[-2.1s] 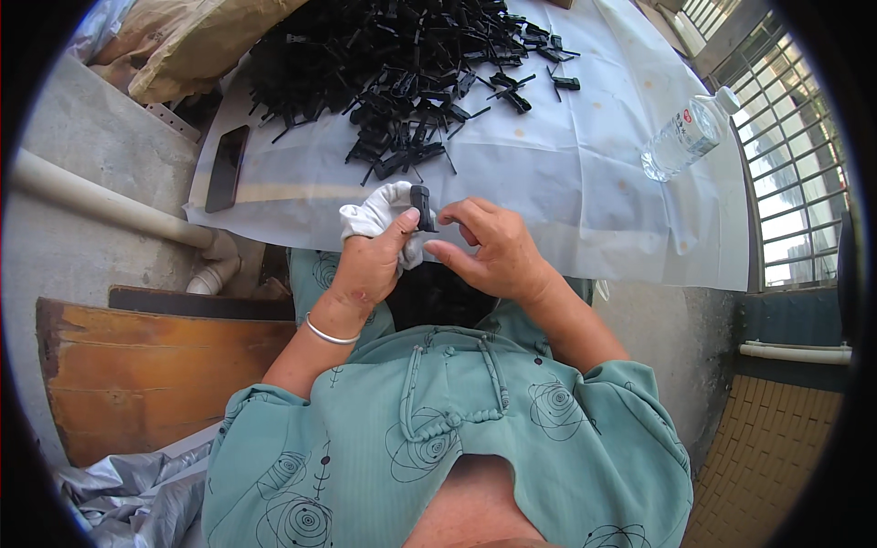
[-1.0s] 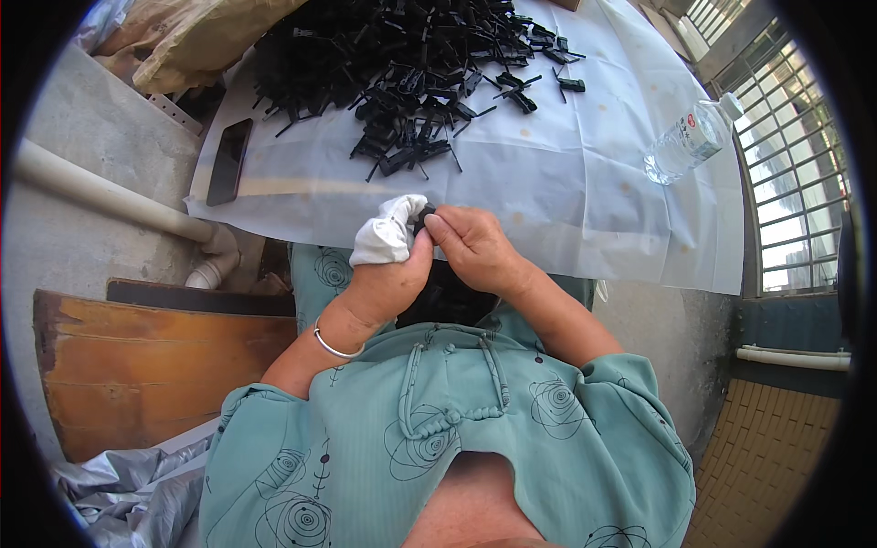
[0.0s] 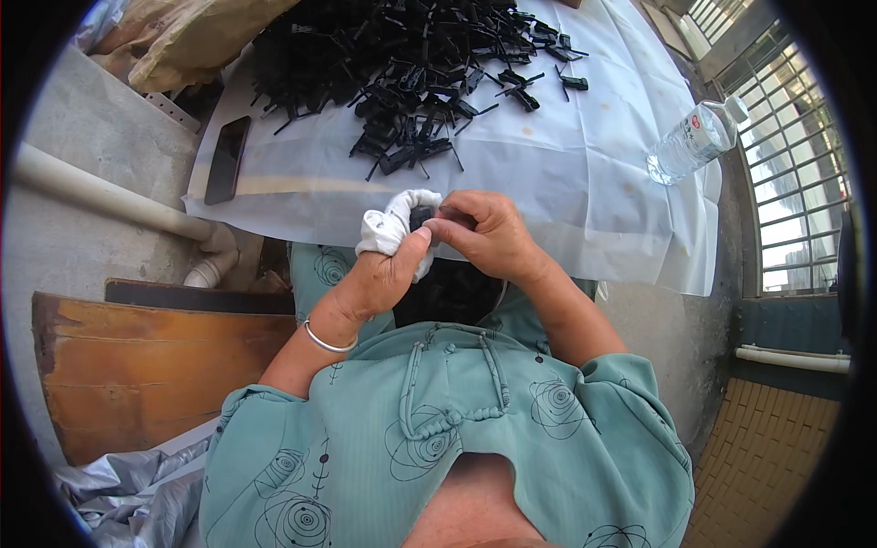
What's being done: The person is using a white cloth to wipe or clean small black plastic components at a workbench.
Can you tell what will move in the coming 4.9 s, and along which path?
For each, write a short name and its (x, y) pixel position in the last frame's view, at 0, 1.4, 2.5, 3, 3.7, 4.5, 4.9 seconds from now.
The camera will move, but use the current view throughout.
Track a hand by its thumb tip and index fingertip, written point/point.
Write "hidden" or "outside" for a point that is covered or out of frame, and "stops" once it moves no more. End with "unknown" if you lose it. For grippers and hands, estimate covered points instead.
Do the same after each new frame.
black plastic clip with thin stems: hidden (418, 194) (396, 202) (417, 216) hidden hidden hidden
black plastic clip with thin stems: (434, 147) (434, 147) (434, 147) (434, 147) (434, 147) (455, 283) (424, 201)
left hand: (426, 235)/(437, 210) (418, 201)/(423, 182) (401, 203)/(402, 173) (423, 230)/(434, 201) (418, 229)/(417, 194) (449, 303)/(455, 276) (424, 208)/(422, 197)
right hand: (434, 225)/(440, 223) (416, 218)/(426, 216) (443, 219)/(444, 208) (428, 221)/(433, 218) (453, 169)/(467, 176) (457, 247)/(465, 255) (430, 261)/(427, 237)

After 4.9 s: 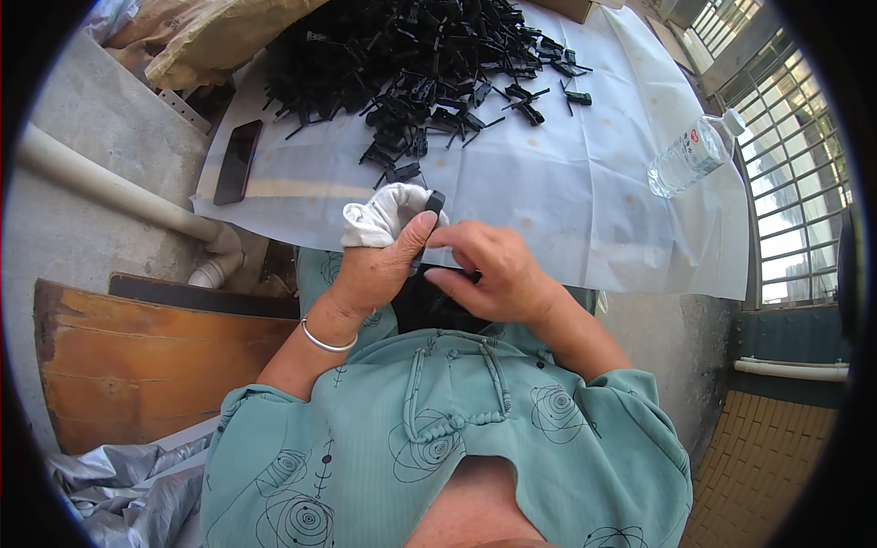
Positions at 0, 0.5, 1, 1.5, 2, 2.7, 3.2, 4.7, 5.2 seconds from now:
black plastic clip with thin stems: (432, 210) (433, 214) (425, 223) (402, 206) (418, 224) (407, 238) hidden hidden hidden
black plastic clip with thin stems: (403, 173) (403, 173) (403, 173) (403, 173) (403, 173) (403, 173) (404, 183) (420, 227) (408, 219)
left hand: (431, 216)/(429, 206) (435, 230)/(435, 207) (426, 235)/(427, 213) (407, 212)/(414, 183) (422, 241)/(437, 212) (411, 253)/(416, 227) (401, 225)/(388, 205) (426, 242)/(425, 208) (427, 233)/(419, 202)
right hand: (436, 268)/(434, 245) (449, 220)/(455, 230) (428, 219)/(426, 239) (452, 239)/(453, 227) (439, 227)/(447, 228) (414, 240)/(419, 258) (436, 204)/(454, 212) (431, 225)/(445, 242) (438, 222)/(439, 230)

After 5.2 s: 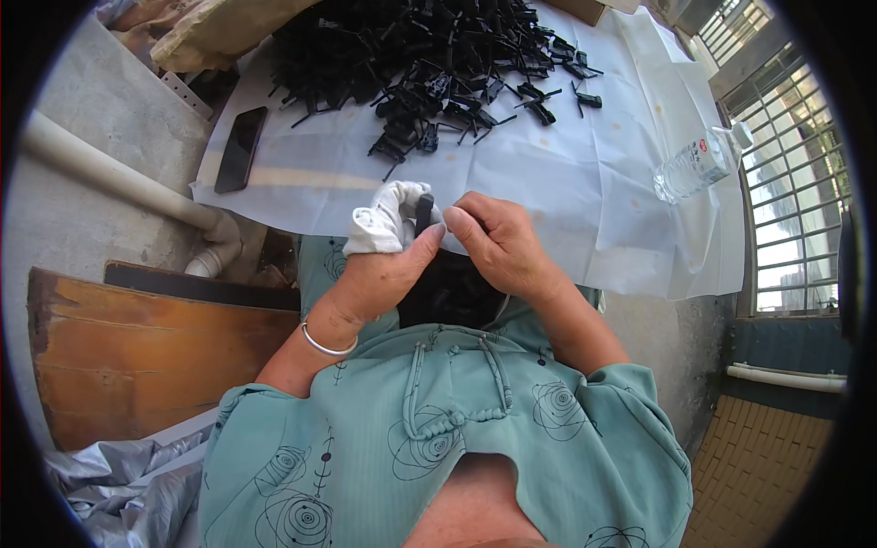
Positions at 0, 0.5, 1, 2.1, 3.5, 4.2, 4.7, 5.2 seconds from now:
black plastic clip with thin stems: (423, 212) (398, 203) (419, 222) hidden hidden hidden hidden hidden
black plastic clip with thin stems: hidden hidden hidden hidden (438, 220) (426, 200) (420, 206) (421, 208)
left hand: (436, 228)/(428, 196) (402, 209)/(413, 174) (414, 230)/(435, 199) (409, 237)/(409, 199) (435, 225)/(440, 198) (431, 213)/(427, 182) (423, 223)/(435, 178) (424, 223)/(434, 194)
right hand: (448, 216)/(448, 224) (458, 242)/(453, 233) (444, 249)/(447, 239) (418, 164)/(414, 158) (437, 204)/(448, 195) (433, 202)/(437, 220) (439, 223)/(442, 219) (430, 216)/(443, 227)

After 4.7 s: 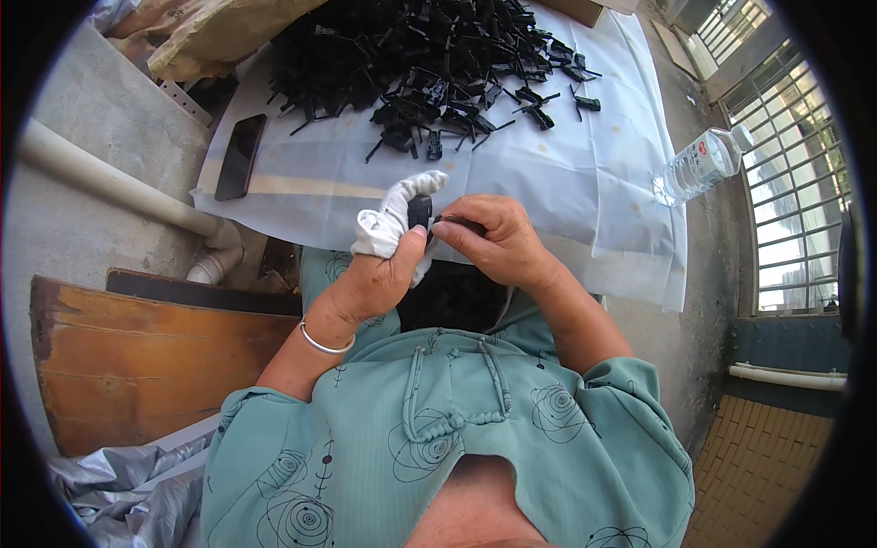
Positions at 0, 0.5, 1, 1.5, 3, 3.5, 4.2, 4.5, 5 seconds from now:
black plastic clip with thin stems: (434, 144) (434, 144) (434, 144) (452, 200) (443, 209) (430, 212) (422, 203) (435, 218) (420, 219)
left hand: (423, 231)/(434, 186) (424, 231)/(433, 202) (422, 245)/(419, 203) (415, 207)/(427, 184) (439, 225)/(439, 191) (425, 223)/(430, 192) (427, 213)/(428, 181) (431, 232)/(445, 194) (426, 232)/(437, 211)
right hand: (438, 231)/(442, 226) (429, 224)/(442, 234) (434, 164)/(456, 163) (463, 214)/(475, 193) (449, 222)/(455, 227) (429, 211)/(433, 232) (459, 236)/(460, 223) (448, 232)/(450, 222) (440, 224)/(446, 233)

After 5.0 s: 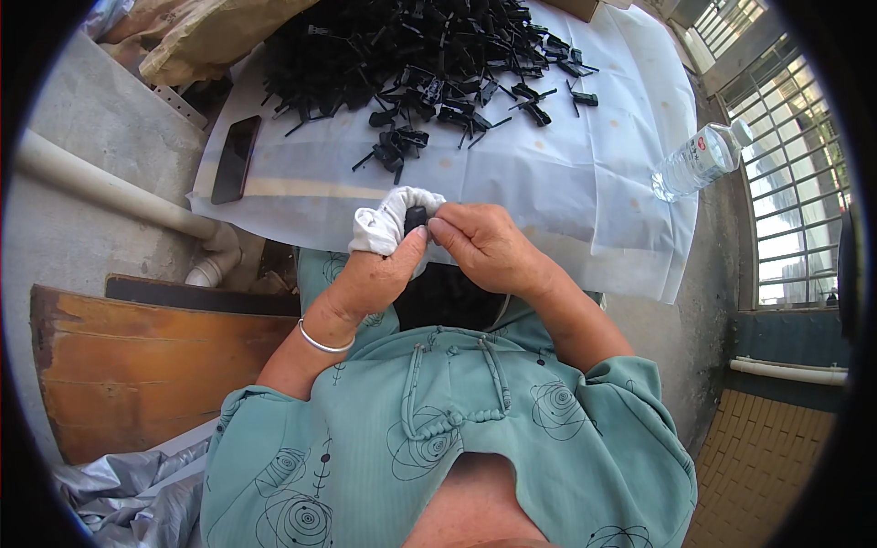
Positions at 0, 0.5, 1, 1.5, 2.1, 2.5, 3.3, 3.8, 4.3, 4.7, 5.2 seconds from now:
black plastic clip with thin stems: (415, 221) (434, 235) hidden hidden hidden hidden hidden hidden hidden hidden hidden
black plastic clip with thin stems: hidden hidden (455, 144) (443, 227) (431, 223) (423, 214) (397, 203) (410, 216) hidden hidden hidden
black plastic clip with thin stems: hidden hidden (414, 149) (414, 149) (414, 149) (414, 149) (414, 149) (414, 149) (414, 149) (449, 175) (423, 202)
left hand: (423, 232)/(433, 211) (418, 237)/(422, 200) (394, 197)/(403, 186) (430, 230)/(437, 208) (429, 217)/(432, 195) (423, 224)/(425, 195) (402, 207)/(407, 175) (418, 227)/(426, 204) (430, 245)/(428, 207) (403, 210)/(415, 202) (419, 205)/(425, 190)
right hand: (436, 224)/(442, 233) (438, 179)/(444, 176) (455, 162)/(464, 150) (436, 207)/(450, 204) (429, 210)/(442, 203) (432, 215)/(441, 228) (448, 221)/(449, 216) (426, 218)/(435, 229) (431, 179)/(440, 176) (457, 185)/(463, 169) (426, 230)/(436, 214)

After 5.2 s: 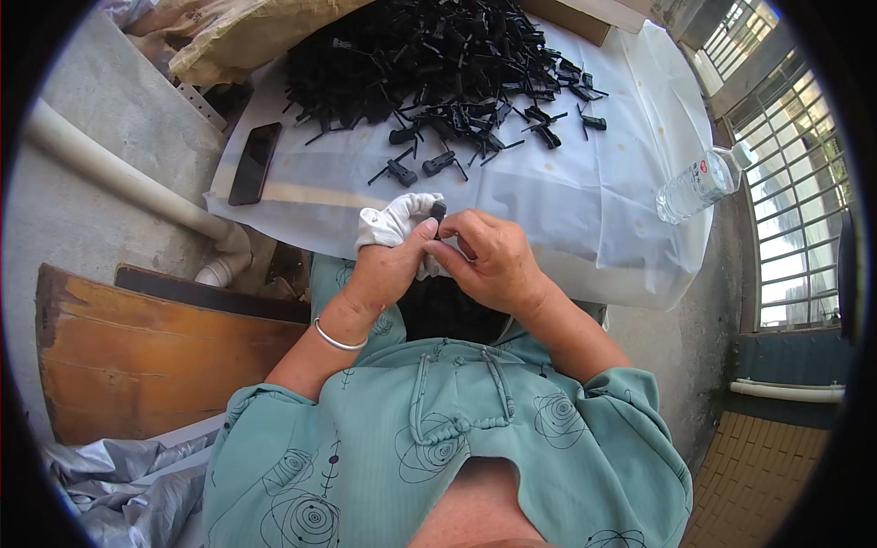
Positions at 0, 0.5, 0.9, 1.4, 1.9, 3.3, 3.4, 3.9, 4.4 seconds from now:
black plastic clip with thin stems: (437, 215) (433, 221) (428, 232) (439, 225) (409, 219) hidden hidden hidden hidden
black plastic clip with thin stems: (401, 173) (401, 173) (401, 173) (401, 173) (401, 173) (405, 191) (400, 231) (438, 216) (427, 227)
left hand: (432, 219)/(439, 205) (435, 234)/(436, 204) (426, 244)/(430, 216) (430, 239)/(433, 211) (421, 225)/(424, 198) (361, 210)/(376, 207) (381, 211)/(393, 209) (436, 234)/(439, 212) (434, 237)/(429, 207)
right hand: (438, 243)/(448, 228) (443, 225)/(450, 238) (430, 230)/(427, 249) (436, 224)/(428, 247) (454, 243)/(456, 237) (421, 203)/(424, 181) (430, 225)/(413, 205) (435, 214)/(450, 218) (433, 224)/(441, 240)

